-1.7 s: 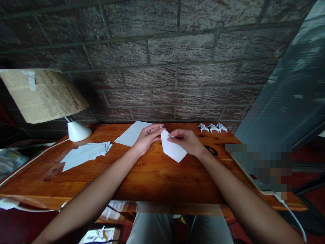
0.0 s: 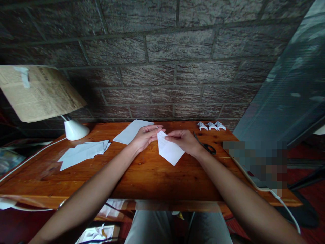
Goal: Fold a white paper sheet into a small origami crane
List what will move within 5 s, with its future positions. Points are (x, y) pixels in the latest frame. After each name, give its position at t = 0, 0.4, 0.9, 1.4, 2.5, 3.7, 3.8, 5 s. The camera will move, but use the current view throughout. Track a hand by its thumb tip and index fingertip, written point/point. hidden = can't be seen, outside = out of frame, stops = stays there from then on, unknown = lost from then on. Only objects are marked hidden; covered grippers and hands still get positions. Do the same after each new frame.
folded white paper: (170, 149) (170, 149) (169, 148) (170, 143) (170, 138) (165, 152) stops
left hand: (162, 128)/(162, 126) (163, 130)/(163, 130) (161, 126)/(162, 130) (166, 132)/(165, 135) (167, 132)/(168, 133) (169, 135)/(170, 135) (169, 135)/(171, 136) (169, 135)/(170, 130)
right hand: (165, 138)/(163, 139) (165, 138)/(164, 139) (164, 138)/(163, 139) (168, 131)/(168, 132) (172, 127)/(173, 129) (172, 132)/(170, 130) (171, 132)/(169, 130) (172, 129)/(171, 132)

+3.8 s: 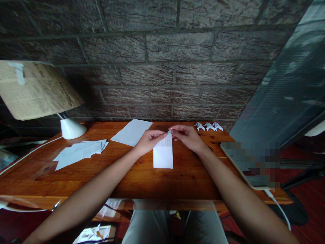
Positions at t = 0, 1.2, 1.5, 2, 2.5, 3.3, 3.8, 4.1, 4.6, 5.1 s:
folded white paper: (164, 152) (164, 152) (165, 153) (164, 150) (163, 150) (167, 151) (172, 157) (169, 158) (168, 155) (167, 154)
left hand: (167, 135)/(169, 136) (168, 135)/(169, 130) (168, 136)/(169, 131) (168, 135)/(168, 129) (167, 135)/(167, 130) (168, 135)/(168, 134) (170, 134)/(169, 140) (170, 135)/(168, 141) (170, 136)/(164, 143) (169, 135)/(163, 143)
right hand: (170, 132)/(168, 130) (171, 129)/(169, 132) (170, 130)/(170, 132) (170, 129)/(168, 131) (168, 131)/(166, 130) (169, 129)/(166, 131) (168, 131)/(165, 133) (169, 131)/(166, 134) (169, 127)/(168, 131) (170, 126)/(171, 132)

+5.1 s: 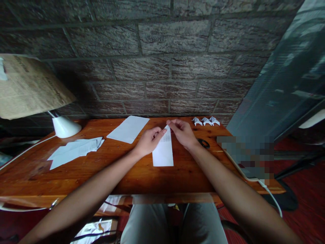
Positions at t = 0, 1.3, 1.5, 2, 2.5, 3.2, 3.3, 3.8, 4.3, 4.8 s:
folded white paper: (164, 149) (159, 146) (159, 146) (164, 139) (160, 139) (161, 140) (161, 140) (161, 139) (162, 140) (163, 141)
left hand: (166, 130)/(160, 139) (163, 128)/(159, 137) (163, 127)/(158, 136) (166, 138)/(167, 124) (162, 127)/(163, 128) (164, 127)/(164, 127) (163, 127)/(164, 126) (163, 128)/(163, 126) (166, 129)/(164, 127) (165, 130)/(165, 128)
right hand: (166, 120)/(167, 126) (167, 123)/(164, 122) (166, 129)/(162, 123) (168, 124)/(166, 122) (167, 126)/(166, 124) (168, 123)/(166, 124) (168, 123)/(166, 123) (169, 122)/(168, 122) (170, 121)/(168, 123) (171, 120)/(170, 123)

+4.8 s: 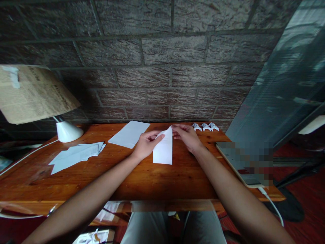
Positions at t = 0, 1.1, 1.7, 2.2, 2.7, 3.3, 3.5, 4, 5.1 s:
left hand: (165, 136)/(165, 134) (163, 140)/(168, 132) (163, 141)/(168, 133) (164, 141)/(169, 134) (166, 138)/(167, 130) (166, 136)/(166, 136) (165, 135)/(166, 135) (161, 131)/(165, 126) (163, 132)/(164, 136)
right hand: (171, 126)/(170, 129) (169, 128)/(168, 129) (168, 128)/(167, 129) (169, 128)/(168, 129) (169, 126)/(168, 128) (172, 123)/(172, 126) (173, 123)/(173, 127) (176, 121)/(176, 125) (166, 131)/(166, 133)

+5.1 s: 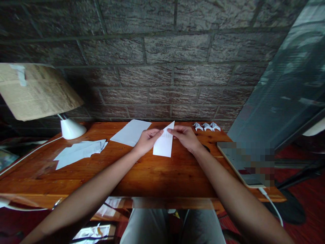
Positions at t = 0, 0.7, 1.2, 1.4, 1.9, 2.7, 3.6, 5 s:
folded white paper: (164, 142) (162, 147) (161, 151) (160, 148) (162, 146) (163, 133) (161, 130) (165, 129)
left hand: (164, 131)/(165, 135) (164, 131)/(162, 134) (163, 130)/(162, 134) (160, 128)/(160, 131) (161, 129)/(161, 134) (161, 131)/(162, 130) (158, 130)/(159, 127) (159, 128)/(159, 125)
right hand: (168, 130)/(167, 132) (164, 140)/(163, 136) (161, 143)/(162, 136) (160, 141)/(162, 136) (162, 138)/(163, 135) (166, 133)/(167, 124) (163, 141)/(159, 135) (163, 132)/(167, 126)

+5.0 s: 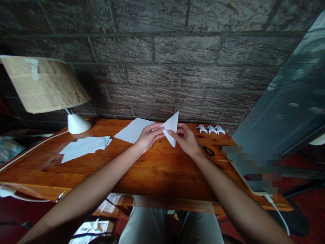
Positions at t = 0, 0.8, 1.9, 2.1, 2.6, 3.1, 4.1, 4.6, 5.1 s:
folded white paper: (171, 129) (166, 134) (167, 132) (166, 134) (167, 133) (167, 132) (170, 130) stops
right hand: (169, 132)/(172, 126) (170, 131)/(172, 132) (166, 136)/(166, 133) (164, 137)/(165, 134) (164, 136)/(166, 138) (165, 135)/(167, 138) (169, 132)/(170, 134) stops

